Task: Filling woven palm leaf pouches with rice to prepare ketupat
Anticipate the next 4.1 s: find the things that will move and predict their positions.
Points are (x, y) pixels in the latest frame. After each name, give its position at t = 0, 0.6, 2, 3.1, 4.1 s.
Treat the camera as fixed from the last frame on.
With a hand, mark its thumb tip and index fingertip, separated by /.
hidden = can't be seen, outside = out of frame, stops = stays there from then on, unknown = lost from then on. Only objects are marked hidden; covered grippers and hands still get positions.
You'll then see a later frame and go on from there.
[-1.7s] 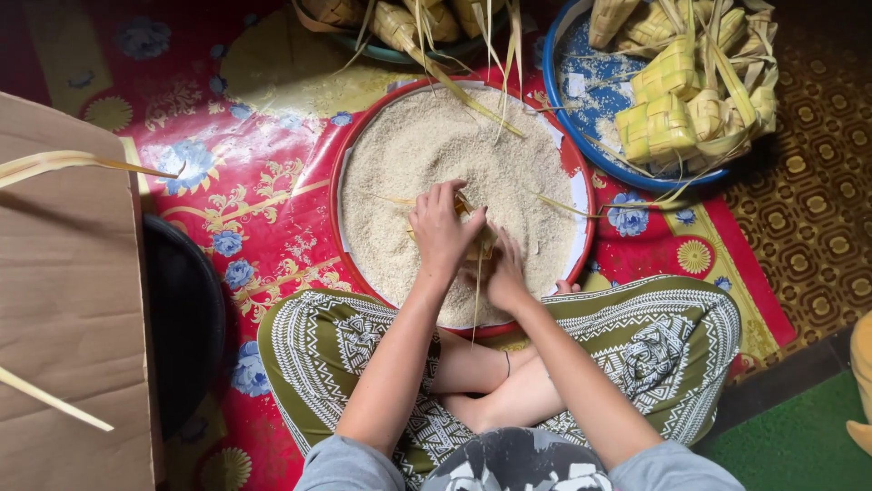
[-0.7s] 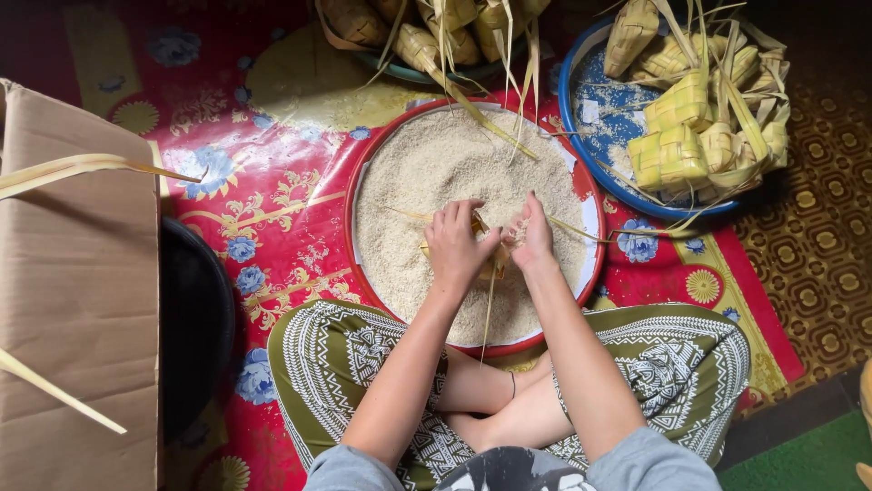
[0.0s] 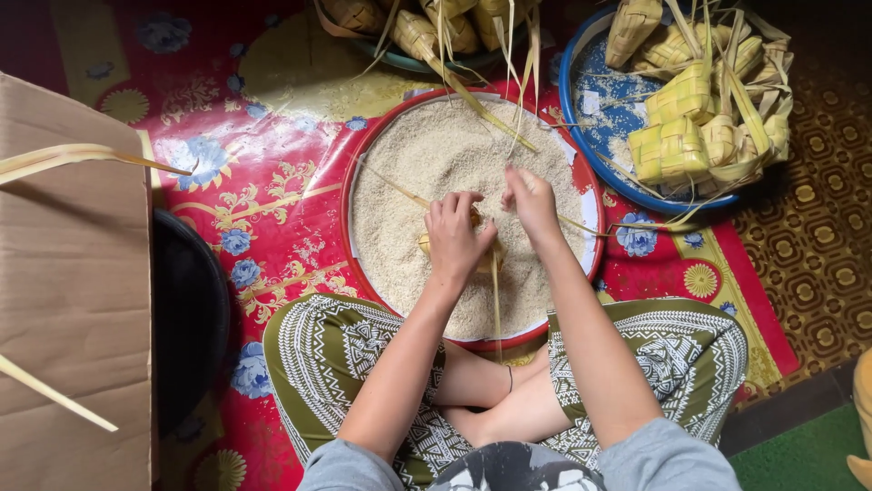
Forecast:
right hand: (502, 173)/(506, 198) (489, 252)/(493, 223) (503, 244)/(495, 244) (511, 195)/(508, 190) (493, 240)/(477, 212)

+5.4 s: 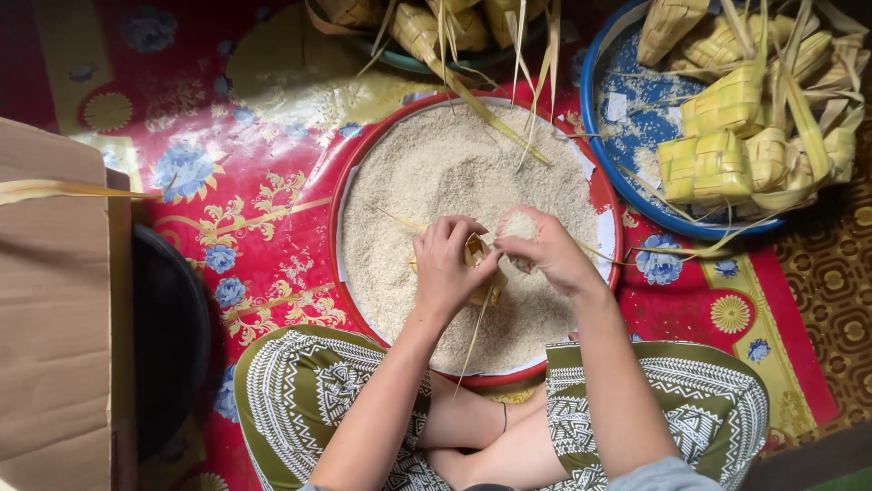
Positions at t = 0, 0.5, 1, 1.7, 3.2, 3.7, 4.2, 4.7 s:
right hand: (493, 246)/(499, 235) (506, 296)/(510, 261) (499, 234)/(499, 215) (489, 234)/(496, 218) (501, 227)/(502, 217) (490, 244)/(514, 231) (496, 235)/(496, 216) (510, 263)/(543, 247)

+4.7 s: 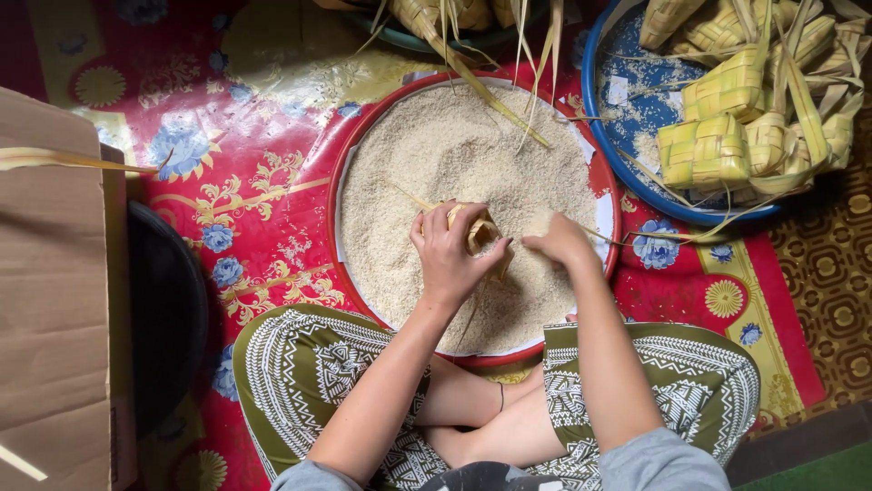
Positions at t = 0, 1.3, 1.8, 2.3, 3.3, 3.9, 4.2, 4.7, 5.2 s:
right hand: (509, 246)/(542, 231) (507, 207)/(512, 196) (513, 249)/(530, 227) (506, 216)/(512, 205) (499, 208)/(500, 193) (513, 244)/(519, 226) (497, 224)/(503, 197) (487, 217)/(480, 185) (499, 246)/(485, 208)

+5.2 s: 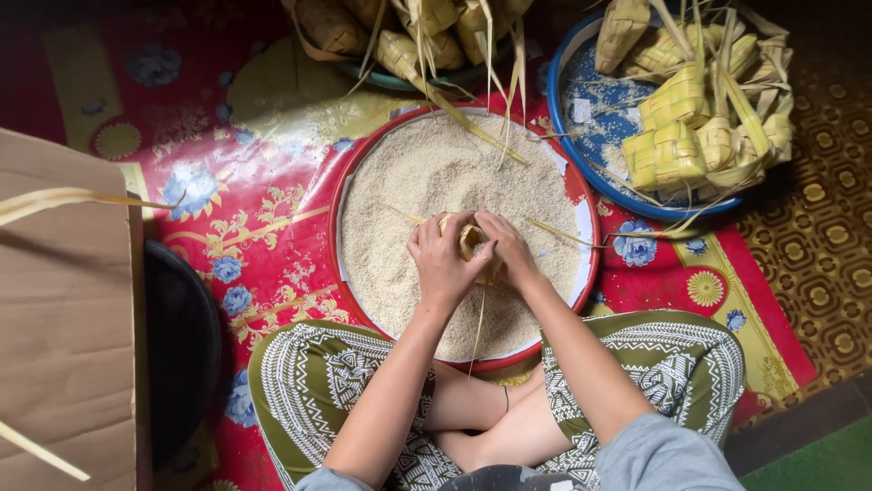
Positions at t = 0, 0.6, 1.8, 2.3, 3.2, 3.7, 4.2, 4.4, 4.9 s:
right hand: (489, 256)/(472, 221) (486, 281)/(489, 247) (519, 171)/(519, 203) (506, 219)/(514, 224) (544, 192)/(536, 224) (500, 166)/(499, 206) (509, 252)/(510, 245) (499, 247)/(494, 262) (529, 170)/(518, 210)

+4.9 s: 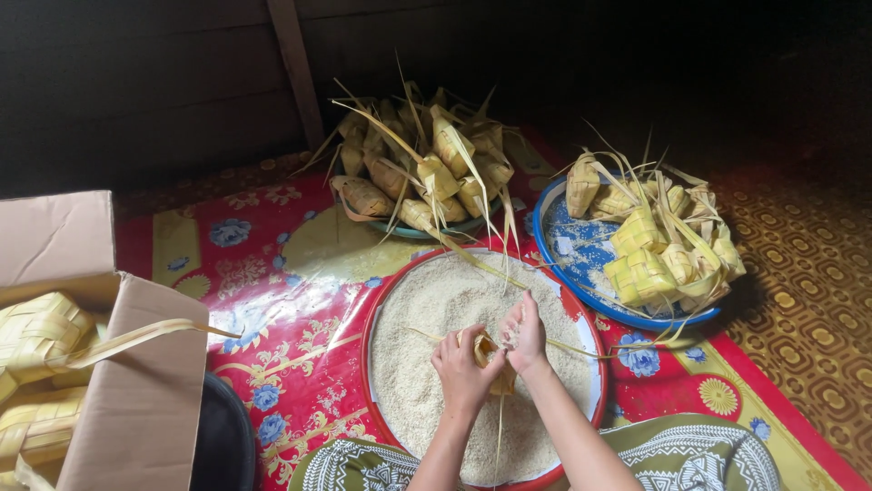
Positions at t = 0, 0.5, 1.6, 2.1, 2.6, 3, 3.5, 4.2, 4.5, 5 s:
right hand: (525, 291)/(522, 324) (518, 368)/(519, 364) (525, 307)/(531, 334) (533, 376)/(555, 372) (542, 350)/(532, 357) (521, 296)/(526, 326) (518, 413)/(532, 408) (521, 351)/(516, 357) (550, 318)/(534, 318) (543, 317)/(519, 316)

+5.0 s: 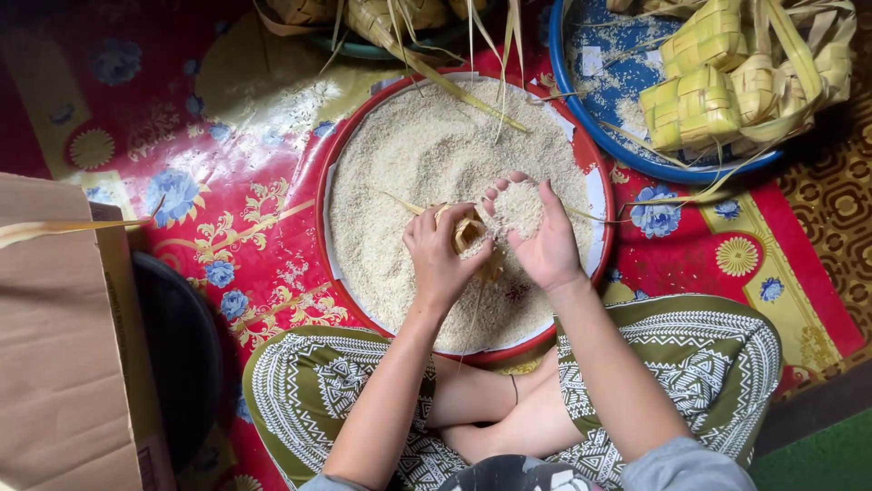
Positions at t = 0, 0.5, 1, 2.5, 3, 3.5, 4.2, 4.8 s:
woven palm leaf pouch: (473, 244) (470, 246) (479, 252) (489, 256) (488, 253) (485, 252) (482, 256) (477, 249)
left hand: (494, 241)/(470, 211) (491, 240)/(465, 209) (497, 250)/(478, 216) (508, 254)/(485, 218) (509, 248)/(486, 215) (503, 251)/(485, 213) (504, 251)/(481, 212) (490, 242)/(470, 207)
right hand: (543, 184)/(512, 180) (498, 207)/(502, 213) (519, 189)/(500, 185) (508, 222)/(523, 219) (514, 197)/(504, 203) (493, 186)/(499, 201) (530, 268)/(507, 240) (476, 205)/(481, 184)

